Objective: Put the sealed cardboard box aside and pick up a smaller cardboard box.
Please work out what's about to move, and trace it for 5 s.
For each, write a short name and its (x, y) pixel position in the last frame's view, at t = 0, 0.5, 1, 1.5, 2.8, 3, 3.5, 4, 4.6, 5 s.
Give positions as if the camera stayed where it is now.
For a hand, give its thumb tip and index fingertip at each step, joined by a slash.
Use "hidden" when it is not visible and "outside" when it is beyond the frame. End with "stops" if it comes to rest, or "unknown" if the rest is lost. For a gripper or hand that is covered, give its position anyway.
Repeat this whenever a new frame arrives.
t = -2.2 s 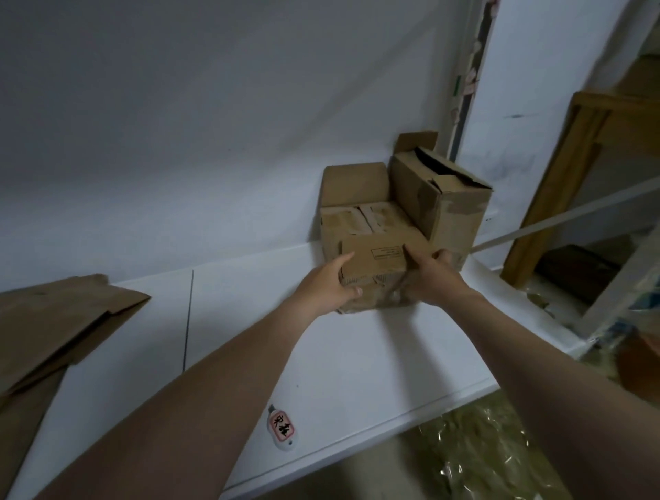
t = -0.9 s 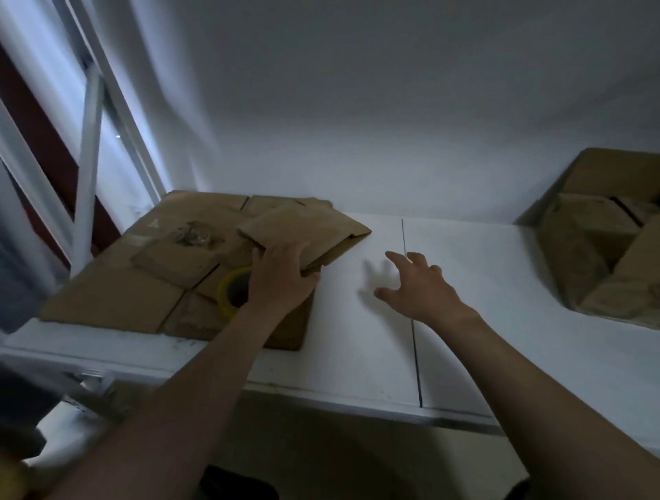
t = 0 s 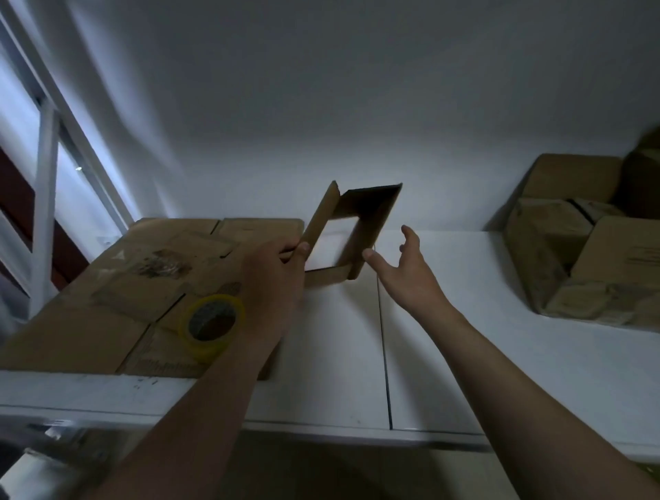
small cardboard box: (349, 232) (358, 254) (341, 254) (362, 255) (348, 256) (347, 255) (338, 257) (342, 271) (371, 304) (370, 315)
left hand: (302, 241)/(304, 243) (318, 259)/(313, 250) (322, 252)/(307, 230) (344, 294)/(327, 233) (341, 295)/(324, 241) (341, 286)/(325, 236) (328, 256)/(333, 254) (298, 244)/(296, 225) (346, 271)/(348, 252) (342, 280)/(346, 265)
right hand: (366, 248)/(403, 224) (405, 260)/(423, 224) (404, 262)/(420, 196) (407, 273)/(426, 188) (363, 254)/(395, 198) (361, 254)/(367, 214) (332, 284)/(354, 244) (374, 297)/(364, 238) (418, 329)/(384, 274) (416, 327)/(384, 285)

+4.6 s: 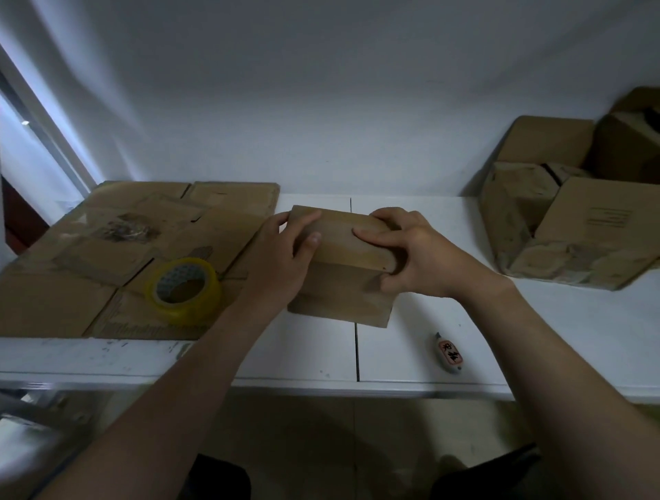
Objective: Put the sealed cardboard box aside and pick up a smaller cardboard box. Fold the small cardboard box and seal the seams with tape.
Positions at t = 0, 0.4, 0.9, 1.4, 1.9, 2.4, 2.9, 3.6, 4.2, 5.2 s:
small cardboard box: (343, 266) (343, 276) (341, 264) (344, 271) (333, 280) (327, 283) (330, 289) (336, 286) stops
yellow tape roll: (184, 291) (184, 291) (184, 291) (184, 291) (184, 291) (188, 284) (291, 210) (346, 213) (338, 215) (333, 214)
left hand: (314, 231)/(317, 212) (310, 240)/(315, 225) (304, 230)/(317, 218) (303, 244)/(314, 232) (297, 240)/(289, 228) (213, 293)/(207, 284) (299, 187)/(289, 163) (280, 196)/(289, 206) (301, 184)/(297, 194) (268, 213)/(271, 218)
right hand: (383, 286)/(353, 234) (382, 285)/(353, 244) (381, 274)/(354, 232) (386, 284)/(358, 241) (325, 278)/(326, 236) (329, 284)/(327, 238) (315, 291)/(336, 221) (361, 219)/(369, 170) (357, 203)/(345, 147) (365, 216)/(347, 170)

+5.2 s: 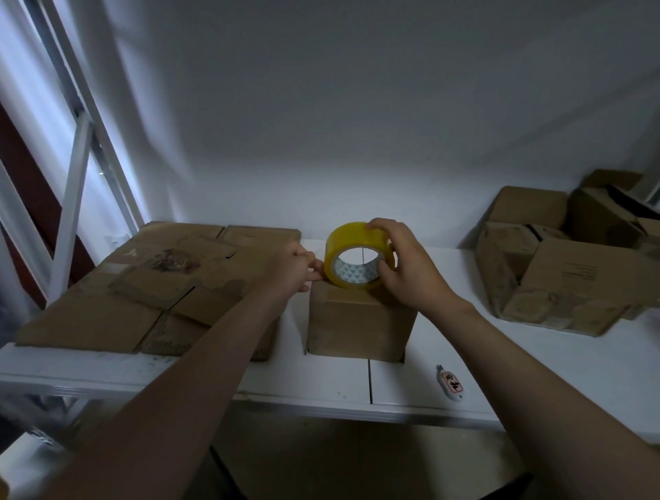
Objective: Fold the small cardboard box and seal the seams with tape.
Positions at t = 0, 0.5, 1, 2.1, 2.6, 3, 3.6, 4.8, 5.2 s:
small cardboard box: (360, 312) (360, 312) (360, 312) (355, 312) (345, 314) (353, 311) (369, 304) (373, 303) (380, 302)
yellow tape roll: (359, 257) (369, 258) (370, 259) (357, 259) (361, 261) (367, 255) (395, 255) (406, 255) (417, 255)
left hand: (305, 254)/(309, 258) (285, 256)/(286, 260) (287, 276)/(289, 278) (316, 287)/(319, 297) (320, 262)/(317, 255) (354, 285)/(340, 250) (352, 285)/(334, 250) (357, 293)/(341, 255) (371, 296)/(345, 257)
right hand: (382, 259)/(370, 225) (396, 258)/(372, 222) (388, 256)/(357, 228) (388, 251)/(356, 228) (393, 247)/(357, 227) (395, 257)/(380, 221) (417, 257)/(387, 231) (424, 261)/(407, 234) (431, 265)/(418, 229)

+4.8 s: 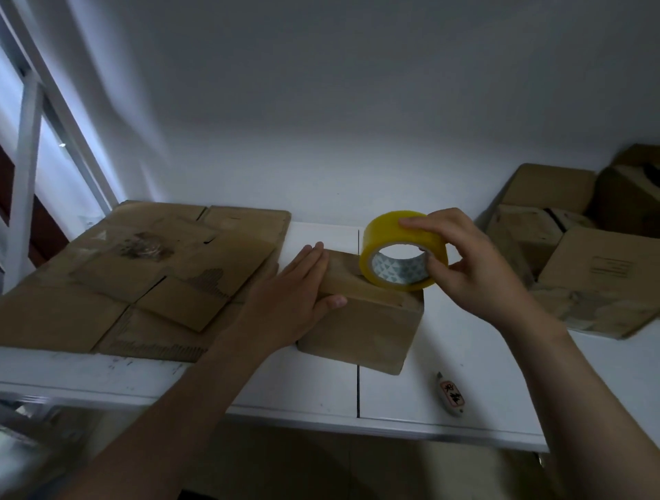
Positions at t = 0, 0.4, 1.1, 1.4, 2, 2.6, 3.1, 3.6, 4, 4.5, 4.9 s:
small cardboard box: (359, 311) (365, 312) (365, 309) (359, 305) (352, 301) (354, 301) (353, 306) (348, 300) (346, 295) (346, 332) (335, 340)
yellow tape roll: (402, 253) (411, 253) (433, 254) (418, 253) (428, 251) (445, 281) (442, 309) (423, 322) (384, 344) (350, 407) (340, 424)
left hand: (344, 293)/(326, 245) (359, 298)/(332, 247) (379, 301)/(353, 250) (381, 301)/(345, 247) (380, 294)/(346, 246) (379, 297)/(346, 247) (419, 328)/(399, 291) (395, 321)/(383, 279) (361, 319)/(356, 275) (329, 359)/(351, 322) (321, 367)/(336, 335)
right hand: (426, 256)/(405, 224) (434, 261)/(419, 217) (461, 259)/(424, 224) (439, 267)/(437, 218) (459, 260)/(417, 225) (477, 282)/(429, 258) (470, 306)/(423, 281) (431, 335)/(419, 283) (382, 368)/(393, 303) (324, 443)/(366, 368) (310, 415)/(343, 377)

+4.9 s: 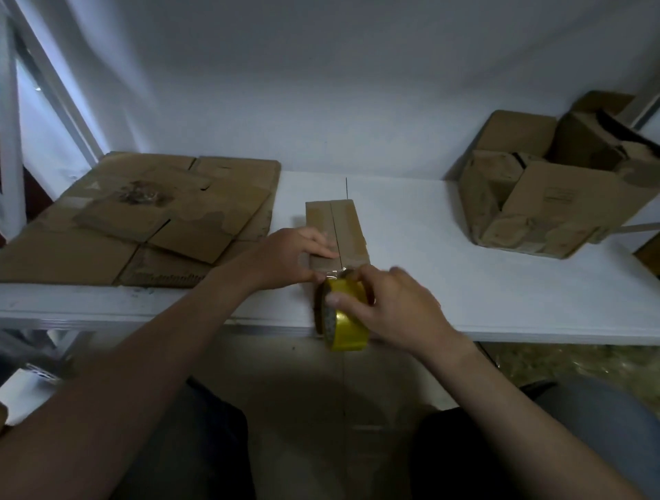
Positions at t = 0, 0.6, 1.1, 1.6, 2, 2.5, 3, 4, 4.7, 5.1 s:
small cardboard box: (337, 256) (335, 276) (336, 286) (335, 288) (335, 286) (335, 283) (339, 286) stops
yellow tape roll: (345, 314) (341, 348) (337, 356) (338, 386) (334, 377) (334, 371) (337, 371) (336, 377) (327, 382) (281, 322)
small white and pink box cutter: (430, 300) (430, 300) (430, 300) (430, 300) (430, 300) (430, 300) (429, 297) (340, 324) (364, 326) (373, 308)
left hand: (326, 278)/(337, 254) (322, 306)/(331, 278) (338, 310)/(328, 316) (341, 340)/(335, 341) (336, 334)/(334, 332) (335, 339)/(328, 331) (341, 338)/(328, 329) (338, 344)/(333, 335) (325, 346)/(322, 339) (308, 277)/(267, 276)
right hand: (326, 297)/(346, 279) (338, 268)/(325, 262) (328, 303)/(332, 258) (327, 303)/(331, 256) (327, 315)/(333, 255) (330, 318)/(331, 253) (423, 305)/(442, 305) (335, 330)/(351, 323) (368, 338)/(377, 329) (362, 320)/(369, 313)

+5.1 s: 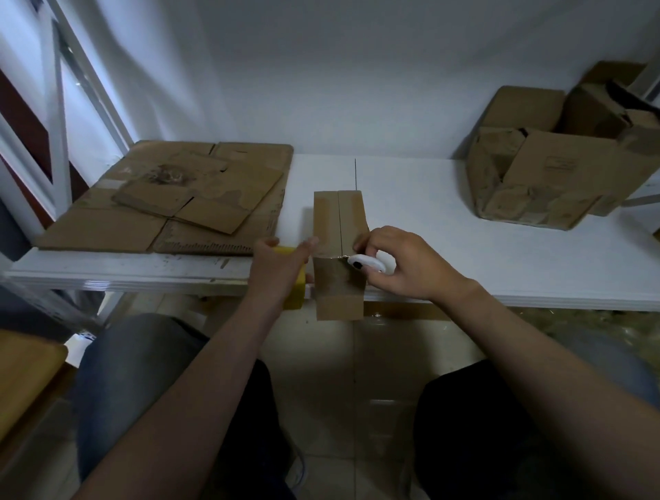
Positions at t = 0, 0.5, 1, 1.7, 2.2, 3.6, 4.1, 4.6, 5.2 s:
small cardboard box: (339, 252) (339, 252) (347, 245) (348, 241) (346, 234) stops
yellow tape roll: (291, 278) (304, 263) (304, 260) (300, 264) (332, 243) (411, 267) (415, 247) (393, 240) (382, 228)
small white and pink box cutter: (371, 263) (420, 258) hidden hidden hidden hidden (406, 271) stops
left hand: (313, 236)/(279, 238) (332, 237)/(299, 226) (333, 235)/(299, 225) (308, 220)/(296, 226) (316, 222)/(322, 221) (290, 214)/(293, 215) (291, 217)/(297, 220) (311, 227)/(315, 226) (312, 220)/(293, 211)
right hand: (361, 272)/(367, 267) (421, 261)/(420, 262) (360, 236)/(362, 200) (341, 251)/(354, 200) (315, 269)/(336, 204) (401, 273)/(396, 240) (402, 256)/(392, 233) (384, 249)/(375, 234) (373, 240)/(366, 222)

